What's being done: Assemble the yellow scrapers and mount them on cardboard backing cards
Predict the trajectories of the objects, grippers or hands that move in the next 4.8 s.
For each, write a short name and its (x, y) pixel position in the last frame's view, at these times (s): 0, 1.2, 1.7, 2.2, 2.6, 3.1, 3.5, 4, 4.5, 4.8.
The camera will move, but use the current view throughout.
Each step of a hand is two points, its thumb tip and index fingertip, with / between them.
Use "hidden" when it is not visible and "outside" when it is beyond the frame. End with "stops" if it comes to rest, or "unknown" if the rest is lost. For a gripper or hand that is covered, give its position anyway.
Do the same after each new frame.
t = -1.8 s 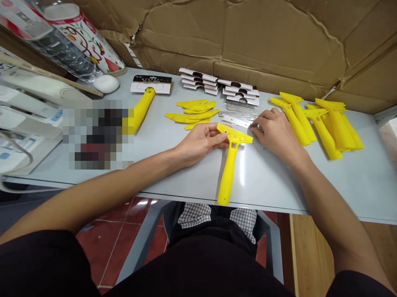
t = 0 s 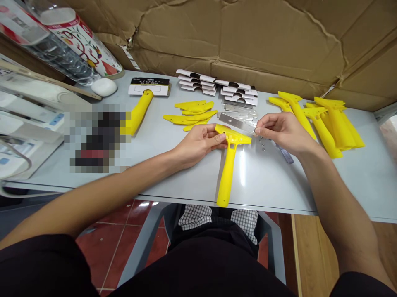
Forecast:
yellow scraper handle: (229, 163) (229, 164) (230, 166) (230, 168) (231, 169) (235, 171) (237, 170) (235, 170) (245, 167) (246, 166)
metal scraper blade: (237, 124) (236, 123) (229, 128) (229, 132) (228, 132) (231, 135) (232, 135) (231, 135) (238, 132) (241, 134)
left hand: (232, 135)/(234, 133) (233, 135)/(235, 134) (232, 135)/(232, 134) (225, 130)/(231, 133) (225, 132)/(229, 132) (224, 135)/(223, 125) (224, 134)/(223, 126) (223, 135)/(220, 126) (202, 112)/(200, 105) (210, 121)/(212, 116)
right hand: (250, 133)/(257, 133) (252, 131)/(255, 128) (243, 136)/(242, 132) (242, 138)/(243, 134) (241, 137)/(243, 134) (241, 138)/(242, 136) (242, 137)/(244, 134) (240, 139)/(244, 133) (249, 135)/(253, 125) (250, 134)/(255, 124)

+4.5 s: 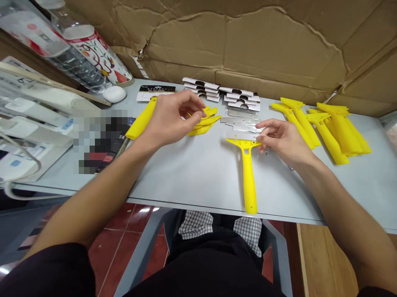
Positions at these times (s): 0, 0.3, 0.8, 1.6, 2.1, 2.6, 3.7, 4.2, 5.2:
yellow scraper handle: (248, 172) (249, 171) (248, 171) (248, 169) (248, 171) (248, 174) (249, 174) (246, 175) (238, 176)
yellow blade clamp plate: hidden hidden (209, 113) (219, 112) (235, 132) (239, 138) (241, 139) (241, 139) (238, 143)
left hand: (206, 117)/(204, 110) (213, 126)/(216, 121) (207, 122)/(216, 106) (210, 114)/(206, 109) (230, 134)/(223, 126) (234, 139)/(227, 132) (234, 136)/(230, 135) (236, 139)/(229, 136) (230, 140)/(225, 130)
right hand: (252, 139)/(256, 130) (253, 138)/(258, 128) (253, 138)/(257, 129) (256, 138)/(256, 129) (255, 138)/(258, 129) (253, 141)/(258, 130) (253, 139)/(255, 131) (249, 136)/(253, 136) (252, 140)/(249, 138)

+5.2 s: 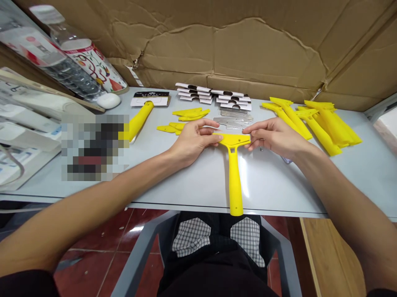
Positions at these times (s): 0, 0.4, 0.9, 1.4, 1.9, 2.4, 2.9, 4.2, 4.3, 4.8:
yellow scraper handle: (234, 173) (237, 171) (232, 171) (230, 173) (222, 175) (223, 169) (218, 171) (232, 175) stops
left hand: (224, 138)/(219, 128) (224, 133)/(221, 127) (222, 134)/(223, 139) (226, 137)/(224, 141) (231, 144)/(227, 138) (228, 135)/(227, 139) (225, 139)/(226, 139) (219, 136)/(219, 142) stops
right hand: (245, 135)/(243, 134) (243, 137)/(245, 132) (240, 136)/(243, 132) (236, 140)/(242, 137) (232, 143)/(238, 139) (236, 140)/(242, 134) (231, 141)/(237, 137) (279, 122)/(275, 125) (280, 124)/(277, 127) (275, 141)/(271, 139)

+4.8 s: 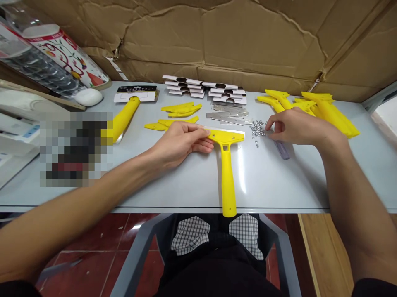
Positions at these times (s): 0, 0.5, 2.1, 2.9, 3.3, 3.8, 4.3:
yellow scraper handle: (227, 172) (227, 172) (228, 170) (235, 175) stops
metal scraper blade: (226, 130) (227, 130) (227, 130) (219, 130) stops
small purple-handled screwdriver: (281, 147) (281, 142) (275, 132) stops
left hand: (211, 133)/(213, 138) (211, 131)/(213, 138) (211, 131)/(213, 138) (219, 133)/(220, 141) stops
right hand: (272, 136)/(268, 134) (272, 127)/(270, 127) (260, 132)/(260, 136) (226, 136)/(226, 139) (228, 135)/(227, 138) (237, 135)/(223, 138) (239, 138)/(224, 141)

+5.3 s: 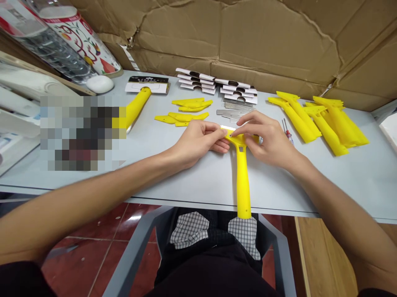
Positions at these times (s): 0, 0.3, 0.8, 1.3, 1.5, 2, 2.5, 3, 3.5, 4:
yellow scraper handle: (243, 174) (242, 174) (242, 174) (242, 174) (242, 175) (241, 170) (238, 166) (233, 157) (234, 158) (227, 143)
metal scraper blade: (228, 128) (228, 128) (227, 128) (227, 127) (227, 128) (238, 126) (239, 121) (244, 113) (243, 113) (247, 114)
yellow blade clamp plate: (236, 139) (236, 139) (235, 138) (236, 138) (236, 139) (239, 133) (239, 129) (241, 122) stops
small silver screw: hidden hidden hidden hidden hidden (229, 131) (229, 127) (232, 117) hidden hidden
left hand: (230, 131)/(230, 140) (231, 131)/(231, 139) (231, 131)/(231, 139) (230, 131)/(231, 138) (231, 131)/(231, 140) (227, 128)/(228, 135) (227, 121)/(229, 126) (240, 143)/(223, 109) (248, 141)/(239, 117) (239, 140)/(242, 121)
right hand: (249, 138)/(233, 140) (249, 137)/(232, 138) (249, 138)/(230, 139) (247, 137)/(229, 136) (247, 138)/(231, 140) (250, 128)/(244, 126) (246, 134)/(249, 129) (249, 128)/(251, 118) (250, 128)/(252, 118) (247, 124)/(255, 118)

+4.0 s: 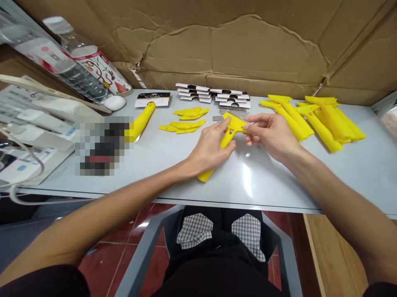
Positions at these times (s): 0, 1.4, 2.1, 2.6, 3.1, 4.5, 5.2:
yellow scraper handle: (222, 145) (206, 157) stops
metal scraper blade: (238, 118) (226, 123) stops
yellow blade clamp plate: (236, 125) (224, 130) stops
small silver screw: hidden hidden hidden (259, 147) (256, 144) (234, 137) (233, 135)
left hand: (233, 142)/(235, 125) (228, 147)/(217, 152) (225, 149)/(214, 154) (225, 147)/(216, 152) stops
right hand: (237, 127)/(246, 121) (240, 134)/(240, 134) (252, 127)/(252, 129) (265, 148)/(260, 151) (259, 147)/(262, 153) (237, 132)/(238, 134) (276, 142)/(287, 139)

